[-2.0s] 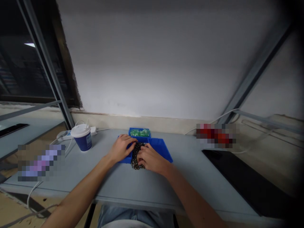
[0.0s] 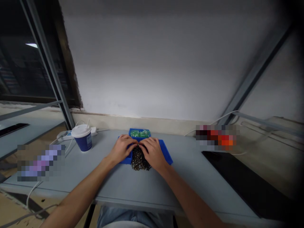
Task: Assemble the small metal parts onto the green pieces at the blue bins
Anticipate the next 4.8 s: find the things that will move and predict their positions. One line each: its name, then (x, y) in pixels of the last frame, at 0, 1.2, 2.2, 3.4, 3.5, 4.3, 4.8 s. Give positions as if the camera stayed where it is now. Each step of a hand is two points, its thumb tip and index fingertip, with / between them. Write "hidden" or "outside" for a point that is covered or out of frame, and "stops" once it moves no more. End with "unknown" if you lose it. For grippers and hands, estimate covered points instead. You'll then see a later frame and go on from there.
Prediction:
small metal part: (138, 144) (138, 144) (138, 145) (137, 145) (137, 145) (138, 147) (132, 141)
left hand: (137, 144)/(139, 144) (137, 146)/(138, 147) (137, 148)/(137, 149) (137, 147)/(138, 149) (136, 146)/(137, 148) (138, 149)/(137, 152) (132, 142)/(133, 142)
right hand: (140, 144)/(138, 146) (140, 145)/(137, 145) (140, 145)/(137, 146) (140, 145)/(138, 149) (140, 145)/(137, 145) (139, 146)/(140, 153) (140, 148)/(141, 151)

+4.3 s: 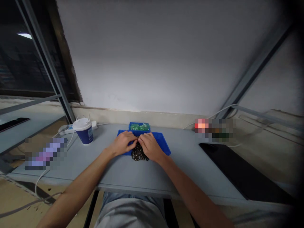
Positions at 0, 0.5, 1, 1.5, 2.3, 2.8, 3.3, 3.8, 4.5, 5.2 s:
small metal part: (138, 139) (132, 134) hidden hidden hidden hidden hidden hidden hidden hidden
small metal part: hidden hidden hidden hidden hidden hidden (138, 147) (139, 144) (138, 141) (137, 139)
left hand: (137, 142)/(137, 144) (132, 135)/(133, 135) (128, 135)/(129, 133) (132, 135)/(135, 134) (134, 137)/(137, 137) (134, 138)/(137, 138) (135, 137)/(137, 138) (139, 145)/(139, 143) (136, 143)/(137, 142) (136, 140)/(137, 140)
right hand: (139, 139)/(139, 145) (139, 140)/(140, 143) (141, 148)/(141, 151) (137, 158)/(138, 159) (140, 156)/(140, 160) (140, 157)/(140, 160) (140, 149)/(139, 150) (140, 144)/(141, 145) (139, 142)/(140, 145) (139, 140)/(138, 141)

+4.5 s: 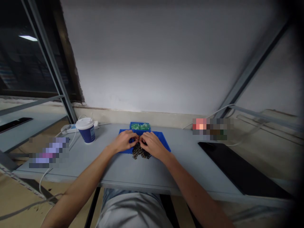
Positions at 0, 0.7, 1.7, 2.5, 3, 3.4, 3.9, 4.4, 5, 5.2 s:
right hand: (140, 140)/(141, 143) (140, 139)/(139, 139) (139, 138)/(139, 139) (140, 137)/(139, 140) (140, 136)/(141, 142) (141, 137)/(138, 138) (140, 137)/(137, 138) (140, 137)/(140, 142) stops

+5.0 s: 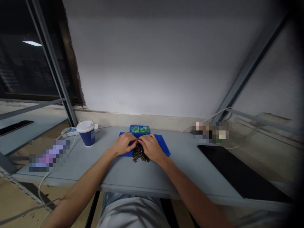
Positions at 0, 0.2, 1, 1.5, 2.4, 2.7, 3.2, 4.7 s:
left hand: (137, 142)/(138, 143) (138, 142)/(138, 144) (138, 142)/(138, 143) (138, 142)/(138, 144) (138, 142)/(139, 143) (138, 141)/(138, 142) (137, 142)/(138, 143) (128, 135)/(128, 136)
right hand: (140, 140)/(138, 143) (140, 140)/(139, 145) (140, 140)/(138, 143) (140, 140)/(139, 145) (140, 139)/(140, 144) (140, 140)/(139, 144) (139, 140)/(138, 144) (141, 147)/(142, 149)

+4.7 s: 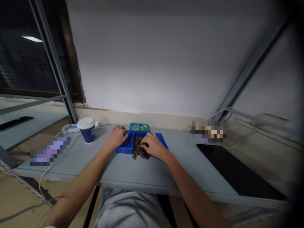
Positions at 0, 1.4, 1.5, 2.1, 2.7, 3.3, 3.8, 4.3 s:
small metal part: hidden (140, 148) (139, 143) (138, 140) stops
left hand: (128, 133)/(128, 134) (134, 133)/(135, 133) (137, 136)/(138, 136) (140, 141)/(138, 141) (138, 139)/(139, 139) stops
right hand: (140, 145)/(141, 147) (140, 146)/(141, 149) (140, 142)/(140, 145) (139, 138)/(138, 141) (139, 138)/(137, 140) (140, 136)/(138, 138) (139, 137)/(139, 141) (140, 137)/(138, 138)

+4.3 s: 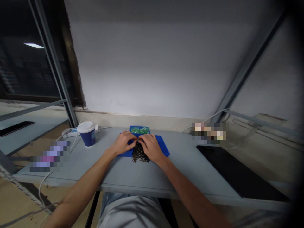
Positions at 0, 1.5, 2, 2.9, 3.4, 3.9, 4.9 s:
left hand: (136, 141)/(137, 141) (137, 142)/(138, 142) (136, 141)/(137, 141) (137, 142)/(138, 142) (137, 139)/(138, 140) (127, 132)/(127, 134) (132, 135)/(134, 133)
right hand: (139, 140)/(138, 141) (139, 140)/(138, 145) (139, 140)/(137, 142) (139, 140)/(138, 145) (139, 139)/(139, 145) (137, 150)/(140, 153) (141, 160)/(144, 163)

